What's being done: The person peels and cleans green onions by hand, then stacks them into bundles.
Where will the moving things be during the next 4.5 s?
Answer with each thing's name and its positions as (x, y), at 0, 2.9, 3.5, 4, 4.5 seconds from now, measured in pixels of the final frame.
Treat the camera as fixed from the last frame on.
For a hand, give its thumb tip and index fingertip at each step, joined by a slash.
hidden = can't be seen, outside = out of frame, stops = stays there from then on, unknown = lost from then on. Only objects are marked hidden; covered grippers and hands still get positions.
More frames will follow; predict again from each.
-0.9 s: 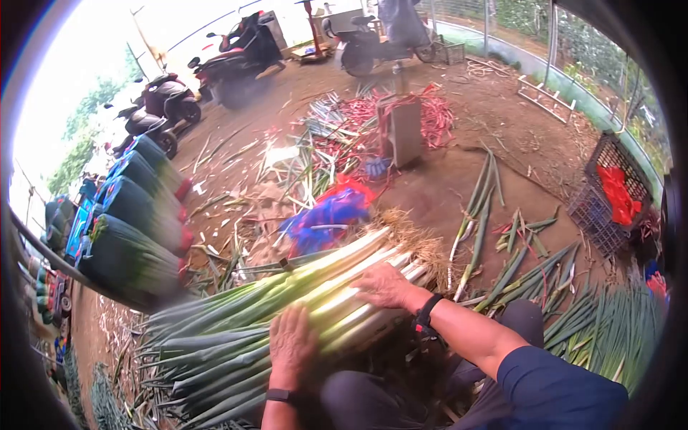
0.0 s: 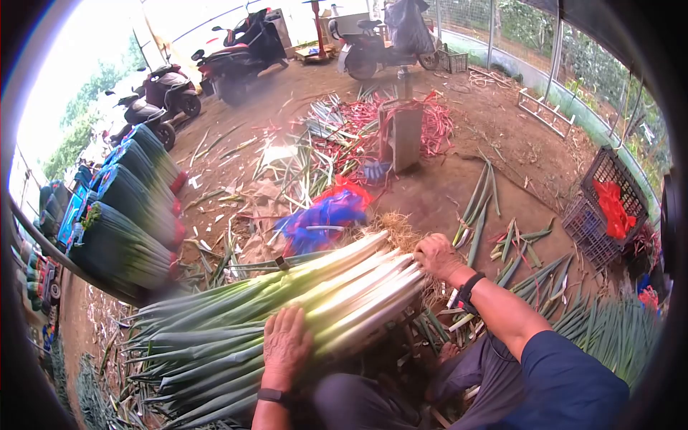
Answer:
green onion with a thick white stalk: hidden hidden hidden (592, 300) (538, 271)

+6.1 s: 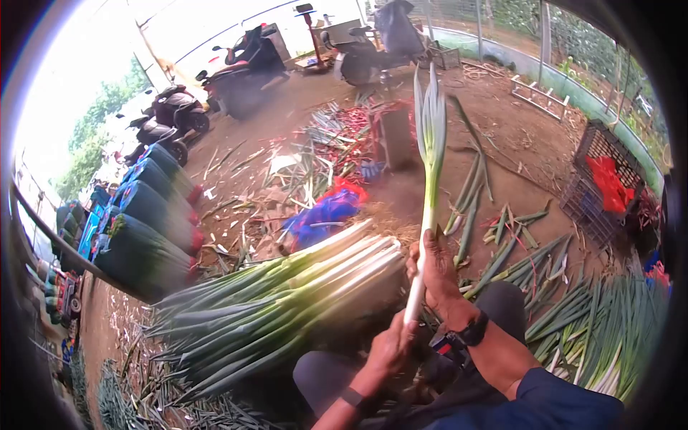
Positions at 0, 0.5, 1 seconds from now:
green onion with a thick white stalk: (430, 206) (288, 288) (290, 271)
left hand: (413, 323)/(410, 315) (268, 317)/(261, 283) (265, 296)/(261, 282)
right hand: (428, 231)/(420, 224) (313, 287)/(298, 276) (326, 263)/(329, 248)

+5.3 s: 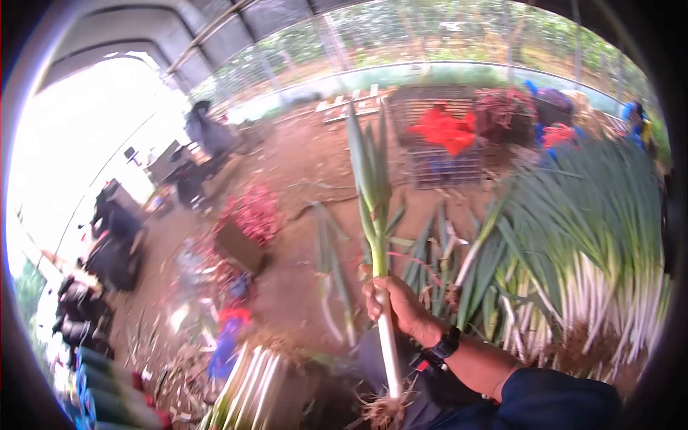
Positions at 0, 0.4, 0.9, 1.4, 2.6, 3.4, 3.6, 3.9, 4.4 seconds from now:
green onion with long fanned leaves: (378, 249) (253, 343) (244, 390) outside outside (214, 420) (214, 416) (217, 407) hidden
left hand: outside/(217, 427) (235, 407)/(221, 396) (206, 405)/(212, 405) outside outside outside outside (216, 426)/(207, 417) (225, 422)/(221, 425)
right hand: (377, 279)/(363, 271) (283, 380)/(270, 372) (287, 423)/(280, 414) outside outside (233, 386)/(236, 377) (241, 386)/(244, 377) (234, 387)/(237, 376) (242, 387)/(246, 381)

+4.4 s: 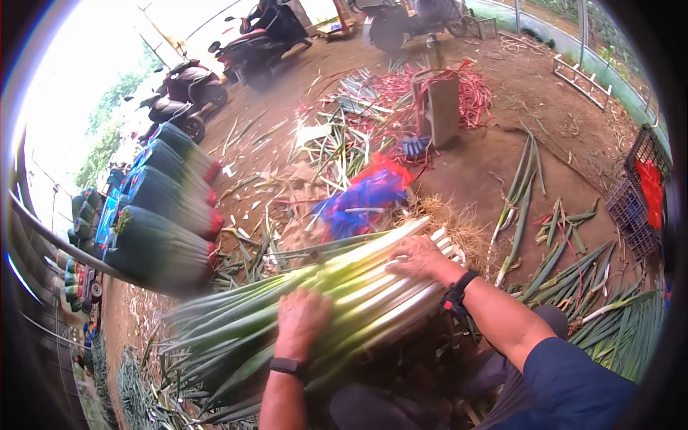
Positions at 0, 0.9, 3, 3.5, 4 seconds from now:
left hand: (330, 301)/(317, 299) (344, 309)/(323, 305) unknown
right hand: (388, 270)/(393, 262) (429, 254)/(427, 236) unknown

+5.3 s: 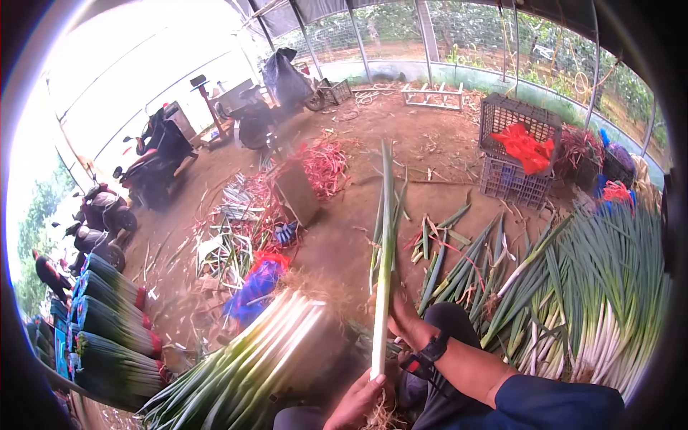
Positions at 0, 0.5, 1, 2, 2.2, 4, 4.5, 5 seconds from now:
long slender green onion: (385, 274) (308, 269) (215, 354) (229, 356) hidden hidden hidden hidden
left hand: (380, 376)/(386, 374) (357, 376)/(358, 363) (210, 382)/(203, 362) (235, 366)/(228, 369) (238, 366)/(226, 363) unknown
right hand: (390, 274)/(374, 284) (320, 332)/(315, 309) (248, 354)/(238, 343) (275, 327)/(272, 321) (274, 323)/(272, 312) unknown

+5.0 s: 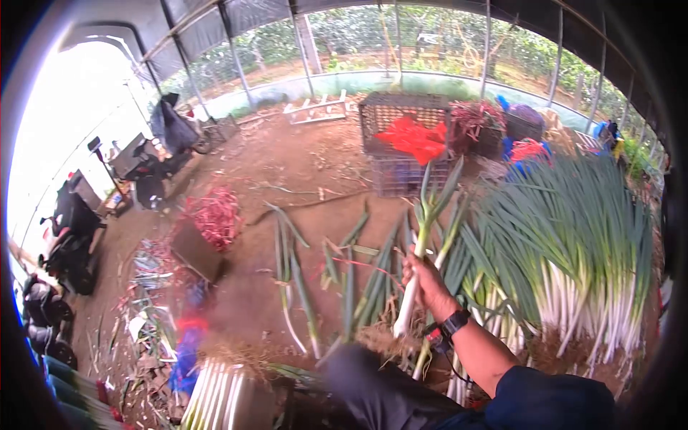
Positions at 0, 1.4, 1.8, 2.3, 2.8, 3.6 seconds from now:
green onion with forked leaves: hidden (273, 349) (175, 374) outside (175, 429) hidden

